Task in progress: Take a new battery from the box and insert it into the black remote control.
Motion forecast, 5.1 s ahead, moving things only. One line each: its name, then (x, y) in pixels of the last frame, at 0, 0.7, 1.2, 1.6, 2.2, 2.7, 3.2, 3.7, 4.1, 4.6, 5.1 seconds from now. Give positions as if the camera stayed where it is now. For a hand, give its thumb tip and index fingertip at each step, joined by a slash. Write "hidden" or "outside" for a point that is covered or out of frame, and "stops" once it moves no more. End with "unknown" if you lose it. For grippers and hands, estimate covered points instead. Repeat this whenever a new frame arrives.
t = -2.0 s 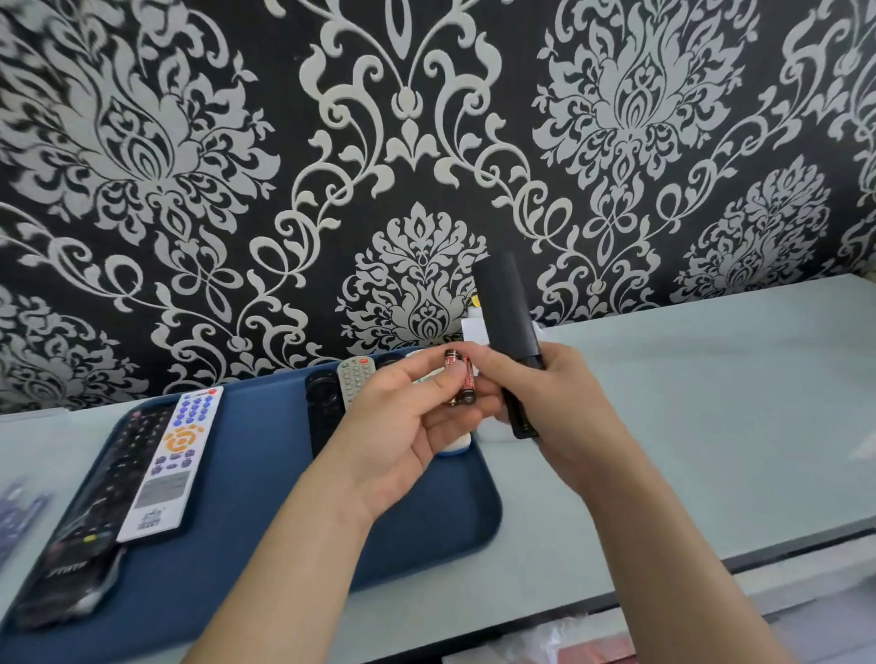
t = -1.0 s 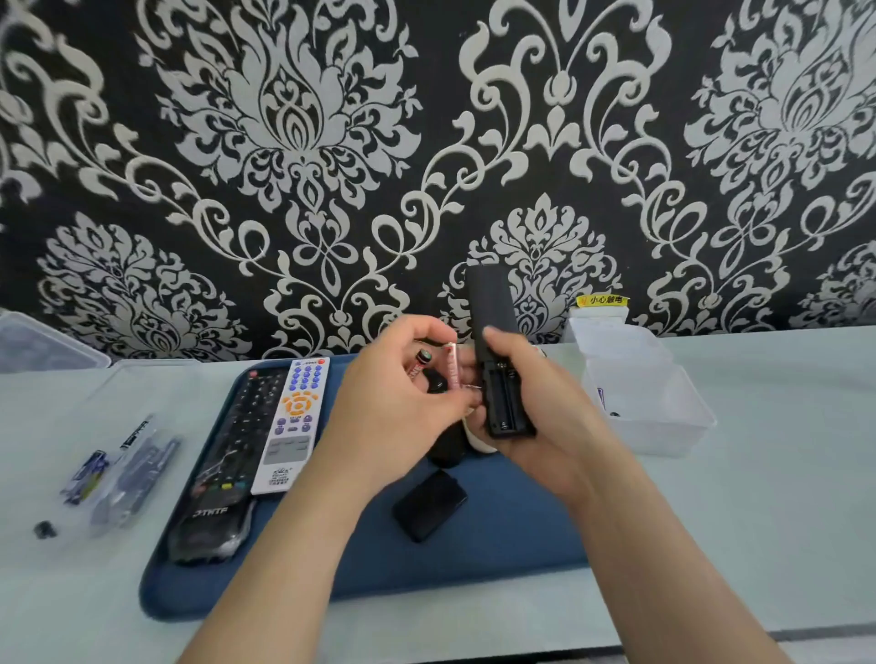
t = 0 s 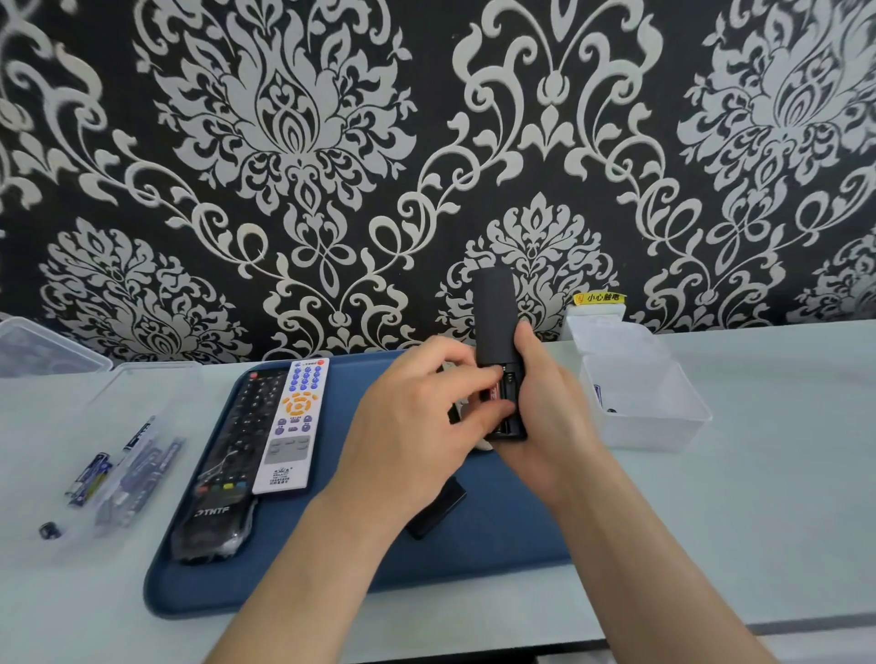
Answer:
slim black remote: (498, 352) (519, 344) (525, 344) (509, 341) (514, 342) (504, 336) (468, 350) (454, 357) (494, 357) (483, 345) (456, 343)
short black battery cover: (438, 509) (438, 509) (438, 509) (438, 509) (438, 509) (438, 509) (438, 509) (438, 509) (445, 496) (448, 398) (442, 395)
red battery: (494, 393) (512, 383) (517, 383) hidden hidden hidden (462, 402) (450, 401) (487, 399) hidden hidden
red battery: (443, 369) (444, 373) (471, 355) hidden hidden hidden (475, 401) (463, 398) (501, 401) (481, 385) hidden
left hand: (514, 393)/(505, 367) (456, 390)/(478, 332) (469, 352)/(494, 335) (520, 377)/(524, 372) (511, 403)/(533, 382) (501, 388)/(526, 369) (465, 376)/(447, 344) (448, 381)/(448, 363) (452, 516)/(426, 475) (478, 400)/(456, 365) (473, 393)/(448, 368)
right hand: (514, 321)/(465, 347) (536, 316)/(475, 336) (539, 313)/(483, 337) (521, 317)/(463, 336) (527, 318)/(467, 338) (521, 321)/(463, 334) (447, 359)/(422, 354) (448, 425)/(417, 363) (484, 346)/(470, 353) (491, 324)/(440, 352) (468, 324)/(410, 348)

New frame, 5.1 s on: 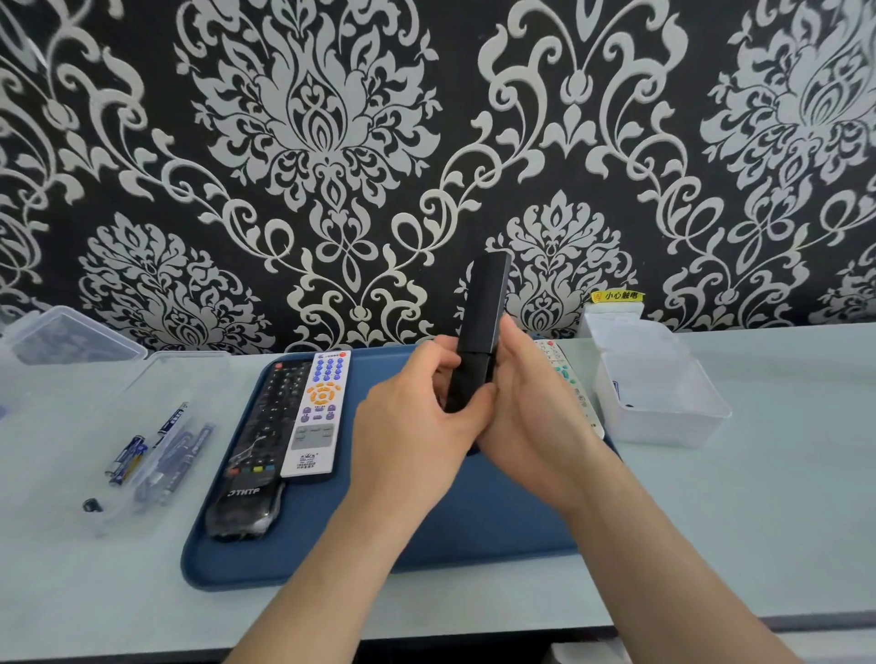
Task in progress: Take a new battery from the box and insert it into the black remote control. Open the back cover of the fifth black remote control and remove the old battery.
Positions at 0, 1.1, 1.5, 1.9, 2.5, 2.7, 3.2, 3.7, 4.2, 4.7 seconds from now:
slim black remote: (479, 335) (498, 345) (411, 350) (411, 404) (418, 386) (418, 386) (410, 359) stops
short black battery cover: (467, 383) (491, 392) hidden hidden hidden hidden hidden hidden hidden hidden
white remote with black back: (318, 412) (318, 412) (318, 412) (318, 412) (320, 375) (324, 378) (333, 401) (414, 347) (431, 343) (457, 337)
long black battery cover: hidden hidden hidden hidden hidden hidden hidden (430, 406) (441, 398) (450, 392)
left hand: (496, 383)/(472, 359) (479, 426)/(478, 364) (435, 362)/(438, 372) (404, 412)/(393, 396) (373, 400)/(377, 364) (360, 431)/(331, 397) (339, 384)/(322, 357) (421, 377)/(412, 347) (433, 373)/(424, 347) (455, 378)/(446, 380)
right hand: (491, 317)/(435, 339) (507, 332)/(474, 331) (424, 358)/(394, 343) (451, 435)/(444, 407) (429, 446)/(410, 404) (420, 439)/(420, 406) (405, 384)/(402, 356) (437, 345)/(398, 348) (449, 338)/(409, 343) (447, 346)/(435, 337)

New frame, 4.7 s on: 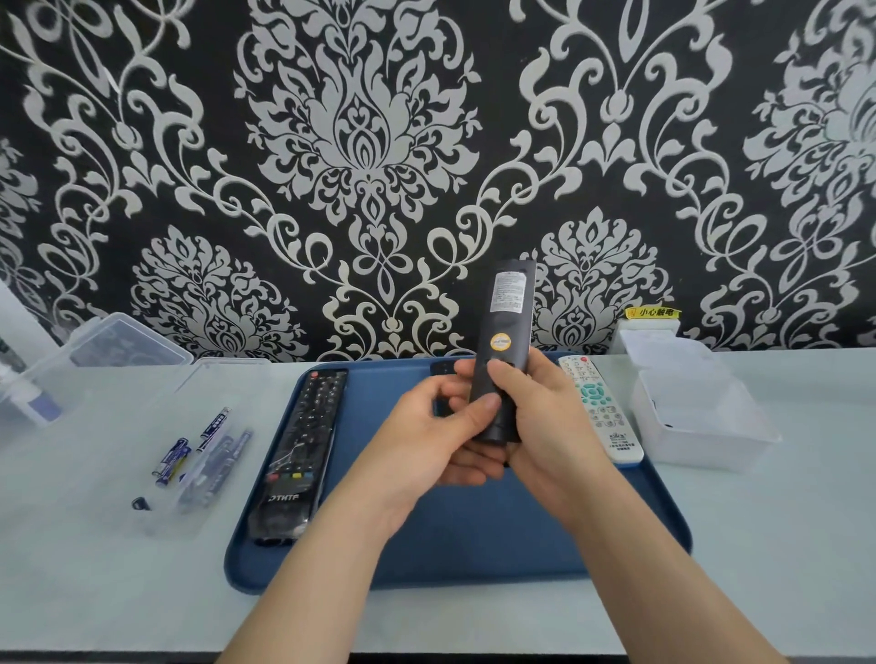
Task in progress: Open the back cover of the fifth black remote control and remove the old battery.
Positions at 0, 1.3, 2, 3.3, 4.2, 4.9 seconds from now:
white remote with black back: (501, 352) (542, 373) (532, 365) (515, 363) (522, 373) (475, 384)
long black battery cover: (494, 407) (457, 544) stops
blue battery: hidden (537, 417) (530, 418) hidden hidden (409, 400)
blue battery: hidden (552, 417) (543, 418) (530, 417) hidden (416, 388)
left hand: (497, 392)/(486, 394) (540, 457)/(523, 409) (537, 440)/(548, 398) (524, 421)/(535, 395) (521, 403)/(545, 402) (429, 339)/(428, 379)
right hand: (488, 360)/(474, 351) (536, 364)/(520, 358) (544, 359)/(516, 344) (531, 356)/(495, 339) (536, 370)/(505, 355) (464, 390)/(454, 377)

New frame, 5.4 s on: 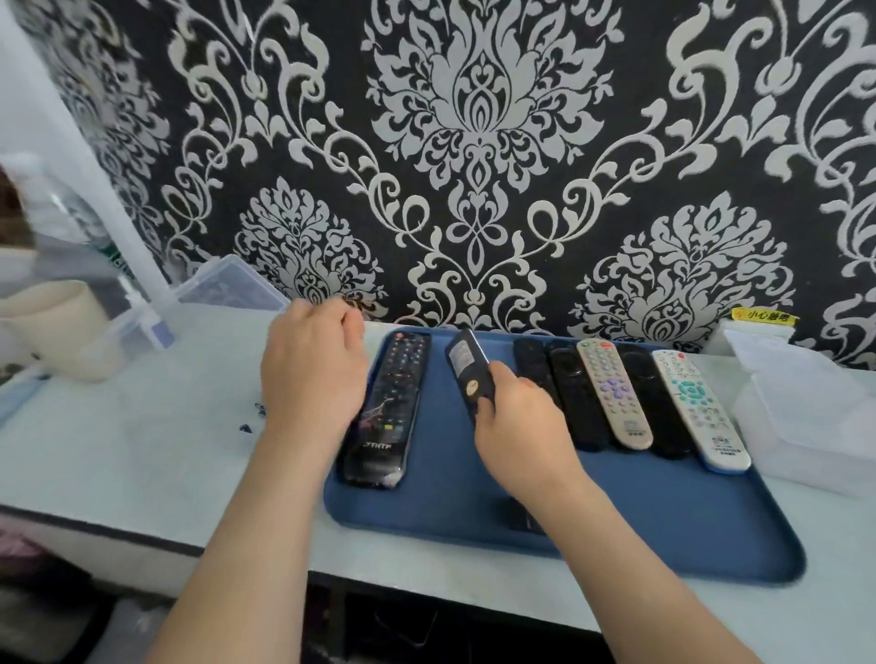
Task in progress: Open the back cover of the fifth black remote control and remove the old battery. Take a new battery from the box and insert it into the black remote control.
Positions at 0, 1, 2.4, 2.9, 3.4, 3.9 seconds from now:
white remote with black back: (474, 381) (466, 400) stops
white plastic lidded box: (810, 424) (810, 424) (776, 371) (788, 369) (821, 382) (818, 425)
black and gold battery: hidden hidden (797, 438) (791, 449) (805, 440) (820, 430)
left hand: (343, 305)/(350, 322) (769, 418)/(789, 388) (777, 424)/(810, 405) (787, 445)/(808, 447) (796, 467)/(812, 472) (824, 433)/(841, 428)
right hand: (484, 388)/(486, 379) outside outside/(841, 370) outside/(867, 435) outside outside

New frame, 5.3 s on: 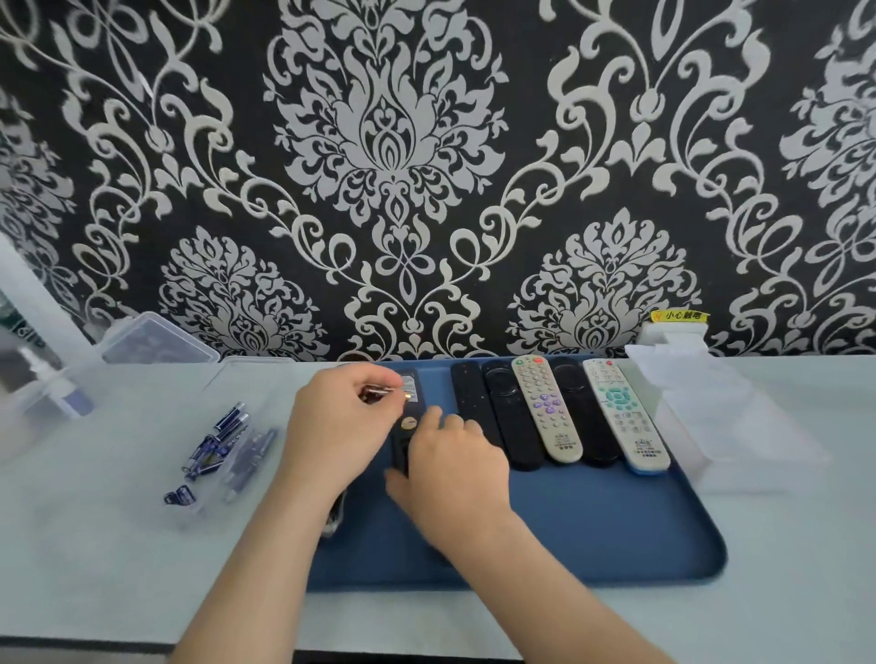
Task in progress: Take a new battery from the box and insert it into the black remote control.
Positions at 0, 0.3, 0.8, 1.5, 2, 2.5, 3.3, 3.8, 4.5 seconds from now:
white remote with black back: (408, 427) (395, 423) (503, 325) (502, 328) (525, 315) (496, 322) (529, 324) (516, 324) (518, 324)
black and gold battery: (389, 392) (412, 379) (453, 363) (494, 367) (526, 371) (497, 368) (531, 370) (521, 373) (523, 370)
black and gold battery: (375, 397) (371, 387) (397, 387) hidden hidden hidden (443, 342) (481, 353) (459, 348)
left hand: (398, 390)/(411, 382) (410, 370)/(425, 368) (447, 374)/(454, 358) (515, 385)/(522, 362) (522, 387)/(531, 358) (498, 392)/(497, 358) (446, 349)/(454, 318) (489, 339)/(486, 319) (458, 332)/(467, 309)
right hand: (383, 454)/(427, 414) (390, 458)/(418, 419) (461, 361)/(471, 349) (531, 319)/(473, 329) (541, 311)/(497, 313) (498, 337)/(474, 341) (513, 344)/(496, 337) (506, 347)/(477, 331) (529, 320)/(481, 333)

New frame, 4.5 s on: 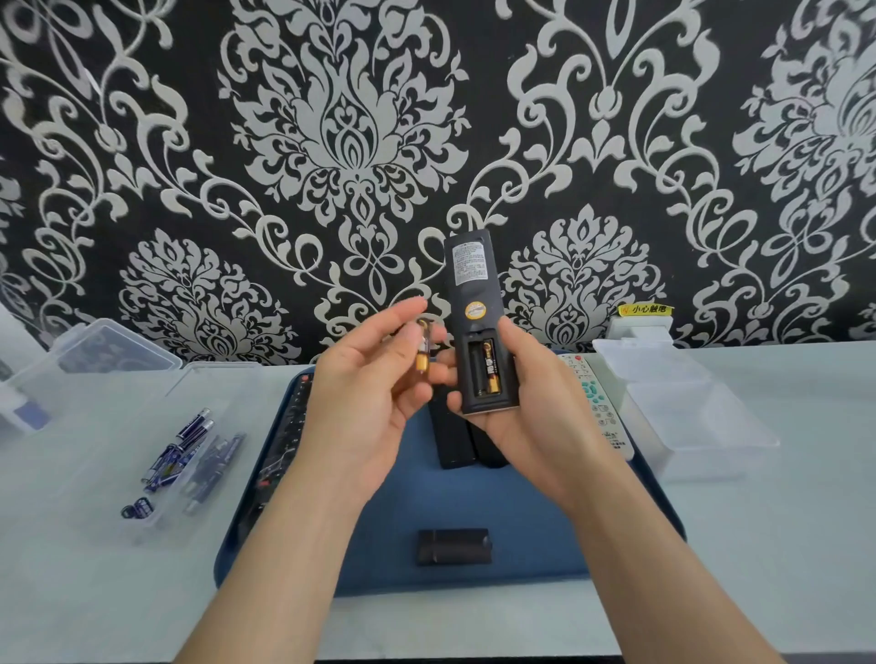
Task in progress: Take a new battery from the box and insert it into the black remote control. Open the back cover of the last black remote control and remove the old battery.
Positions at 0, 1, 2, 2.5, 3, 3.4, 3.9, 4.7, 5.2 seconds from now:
white remote with black back: (480, 322) (472, 323) (497, 342) (499, 338) (485, 334) (499, 333) (492, 339) (399, 389) (413, 423)
long black battery cover: (454, 546) (454, 546) (460, 546) (474, 444) (471, 394) (485, 393) (488, 388) hidden hidden
black and gold battery: (490, 368) (484, 376) (500, 379) (502, 382) (491, 383) (502, 363) hidden hidden hidden
black and gold battery: (423, 348) (464, 358) (489, 378) (490, 379) hidden hidden hidden hidden hidden
left hand: (421, 331)/(430, 308) (477, 360)/(474, 326) (467, 539)/(481, 507) (476, 459)/(485, 413) (490, 396)/(485, 360) (494, 427)/(500, 358) (496, 417)/(493, 363) (395, 400)/(396, 365) (407, 424)/(401, 397)
right hand: (494, 318)/(448, 332) (493, 319)/(448, 325) (478, 396)/(467, 356) (513, 330)/(469, 349) (497, 348)/(460, 341) (509, 344)/(471, 341) (500, 341)/(467, 339) (401, 403)/(385, 412) (471, 420)/(450, 413)

